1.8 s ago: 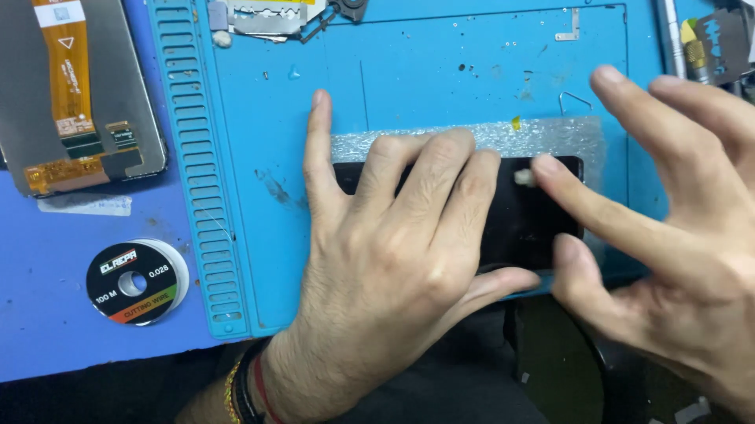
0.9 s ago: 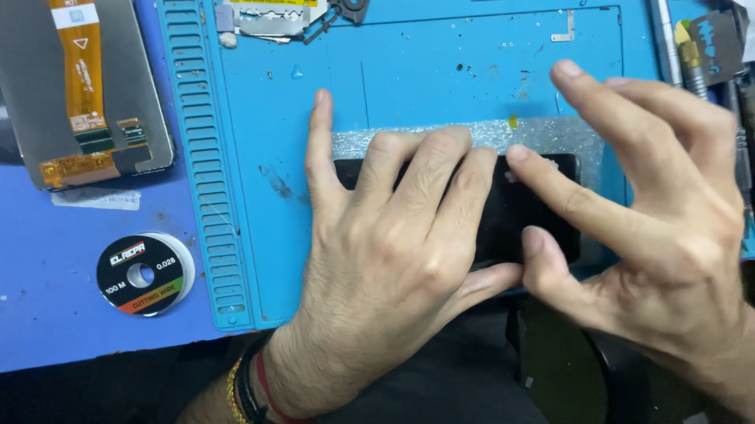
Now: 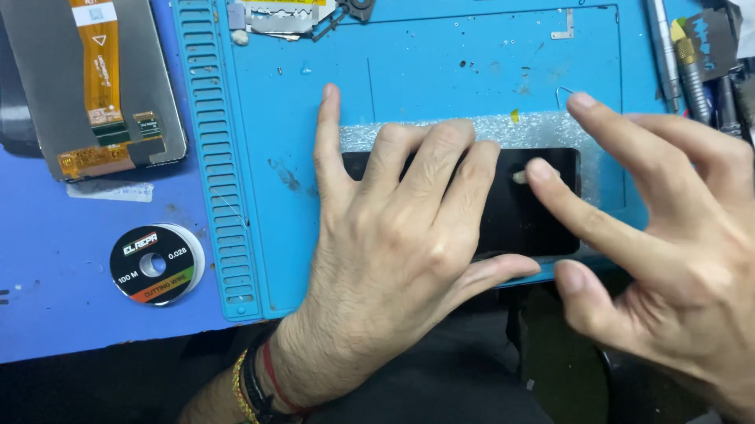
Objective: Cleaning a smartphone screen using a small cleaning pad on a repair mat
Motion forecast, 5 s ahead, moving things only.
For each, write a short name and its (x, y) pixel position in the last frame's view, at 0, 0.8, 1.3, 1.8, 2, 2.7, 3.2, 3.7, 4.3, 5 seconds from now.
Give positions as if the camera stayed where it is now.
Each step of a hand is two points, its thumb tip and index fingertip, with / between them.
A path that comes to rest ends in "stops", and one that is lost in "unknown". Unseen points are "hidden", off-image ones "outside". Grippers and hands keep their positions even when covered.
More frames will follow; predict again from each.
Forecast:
small off-white cleaning wad: (530, 177) (569, 233) (580, 221) (529, 203) (531, 210) (527, 202) (535, 201) (534, 205) (535, 209) (539, 215)
left hand: (543, 269)/(477, 149) (534, 275)/(486, 145) (527, 274)/(479, 143) (500, 262)/(474, 147) (500, 259)/(467, 143) (510, 258)/(478, 143) (511, 256)/(482, 135) (523, 248)/(483, 132) (514, 253)/(479, 135) (522, 256)/(490, 137)
right hand: (567, 261)/(534, 173) (609, 277)/(586, 237) (621, 269)/(592, 220) (544, 271)/(507, 199) (561, 286)/(523, 201) (554, 282)/(511, 197) (579, 291)/(537, 210) (564, 293)/(521, 207) (568, 304)/(529, 211) unknown

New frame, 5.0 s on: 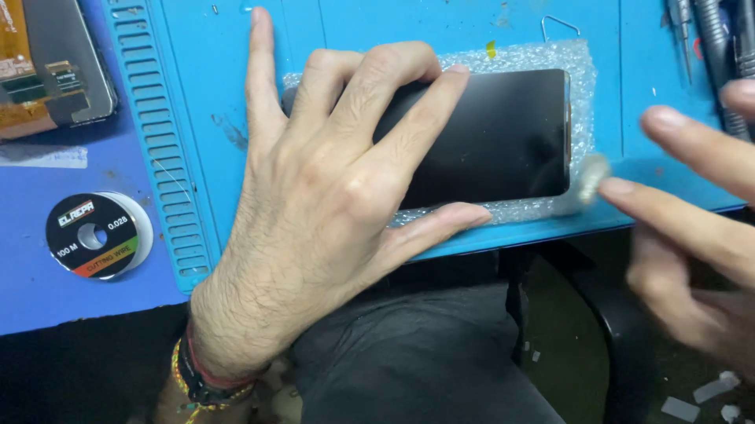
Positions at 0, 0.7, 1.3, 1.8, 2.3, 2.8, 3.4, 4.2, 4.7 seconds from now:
small off-white cleaning wad: (520, 166) (523, 171) (530, 174) (518, 153) (527, 146) (575, 175) (555, 101) (542, 113) (548, 116)
left hand: (499, 214)/(454, 70) (491, 208)/(453, 70) (491, 211)/(453, 66) (508, 203)/(461, 61) (516, 199)/(469, 55) (518, 201)/(472, 58) (515, 202)/(469, 56) (510, 207)/(464, 61) (509, 207)/(464, 57)

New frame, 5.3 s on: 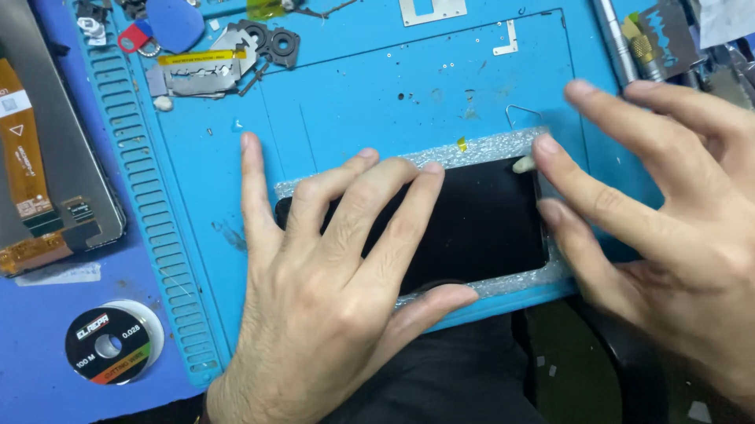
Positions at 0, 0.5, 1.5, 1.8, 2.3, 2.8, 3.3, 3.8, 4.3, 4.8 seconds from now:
small off-white cleaning wad: (525, 165) (527, 169) (562, 183) (567, 262) (456, 260) (439, 246) (446, 264) (410, 250) (420, 261) (439, 274)
left hand: (485, 287)/(432, 169) (484, 285)/(428, 168) (484, 290)/(429, 171) (483, 292)/(427, 172) (431, 300)/(372, 188) (422, 300)/(362, 193) (417, 293)/(356, 193) (421, 297)/(364, 198) stops
right hand: (549, 182)/(530, 141) (555, 224)/(534, 145) (568, 191)/(583, 173) (581, 265)/(571, 243) (487, 319)/(460, 245) (448, 317)/(431, 230) (457, 360)/(449, 240) (417, 346)/(416, 218) (441, 369)/(435, 247) (456, 357)/(442, 253)

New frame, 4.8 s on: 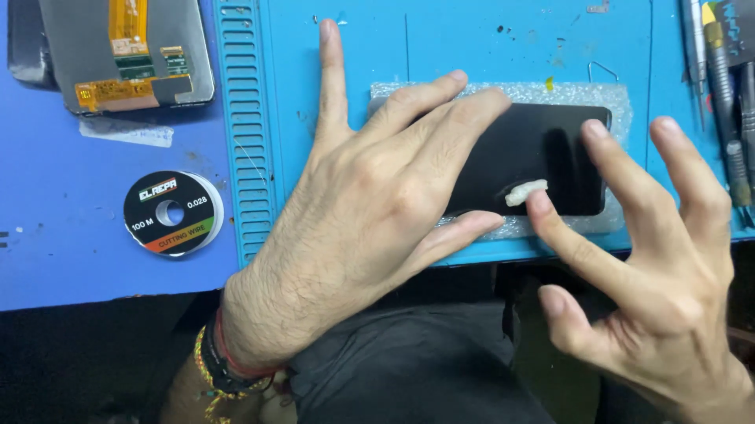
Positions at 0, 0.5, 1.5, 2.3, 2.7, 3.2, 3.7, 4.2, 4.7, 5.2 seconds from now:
small off-white cleaning wad: (526, 192) (513, 166) (520, 159) (526, 194) (539, 187) (534, 166) (532, 175) (535, 158) (542, 192) (538, 182)
left hand: (505, 217)/(494, 93) (504, 218)/(501, 91) (511, 216)/(509, 87) (511, 217)/(512, 87) (510, 219)/(511, 88) (504, 225)/(500, 88) (504, 224)/(497, 85) (504, 225)/(498, 86) (504, 223)/(499, 87) (500, 225)/(493, 88)
right hand: (534, 268)/(529, 175) (545, 237)/(528, 157) (556, 220)/(535, 153) (577, 249)/(557, 190) (557, 204)/(525, 180) (555, 155)/(549, 143) (546, 263)/(525, 173) (555, 244)/(527, 162) (536, 272)/(546, 185) (498, 280)/(516, 164)

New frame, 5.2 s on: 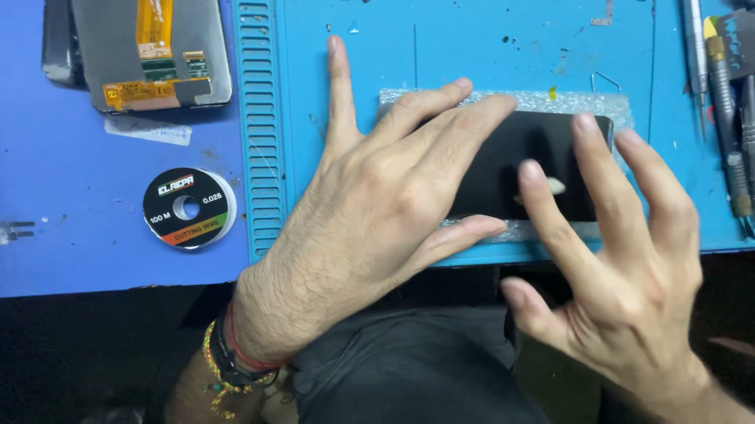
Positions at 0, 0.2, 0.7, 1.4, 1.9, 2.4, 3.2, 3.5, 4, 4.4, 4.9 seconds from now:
small off-white cleaning wad: (545, 188) (537, 180) (556, 209) (519, 175) (520, 174) (516, 176) (554, 194) (556, 192) (536, 189) (553, 201) (550, 203)
left hand: (507, 230)/(503, 98) (505, 231)/(502, 99) (507, 228)/(506, 98) (507, 229)/(506, 94) (512, 227)/(515, 96) (514, 227)/(508, 99) (513, 225)/(515, 100) (513, 225)/(516, 98) (512, 229)/(514, 97) (513, 230)/(514, 99) (463, 234)/(442, 65)
right hand: (504, 283)/(523, 170) (506, 266)/(523, 160) (579, 204)/(567, 173) (530, 234)/(526, 161) (546, 232)/(532, 173) (554, 235)/(528, 176) (624, 246)/(578, 191) (581, 235)/(571, 185) (543, 257)/(527, 178) (568, 250)/(552, 183) (575, 194)/(556, 177)

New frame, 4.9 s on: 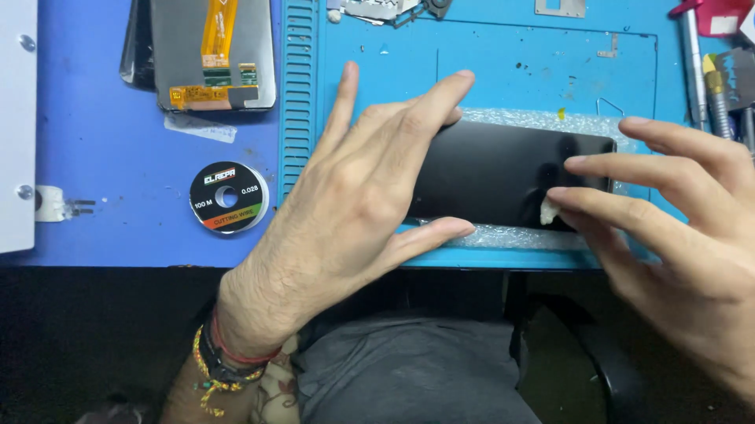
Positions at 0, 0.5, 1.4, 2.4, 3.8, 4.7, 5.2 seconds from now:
small off-white cleaning wad: (550, 210) (517, 173) (519, 170) (494, 148) (494, 165) (504, 199) (464, 162)
left hand: (469, 234)/(458, 79) (470, 233)/(438, 75) (472, 227)/(443, 65) (475, 228)/(451, 69) (475, 230)/(454, 72) (477, 232)/(449, 76) (473, 236)/(443, 76)
right hand: (573, 203)/(556, 186) (558, 167)/(528, 154) (524, 225)/(512, 158) (512, 205)/(507, 140) (486, 215)/(497, 141) (534, 202)/(523, 183) (483, 177)/(474, 154)

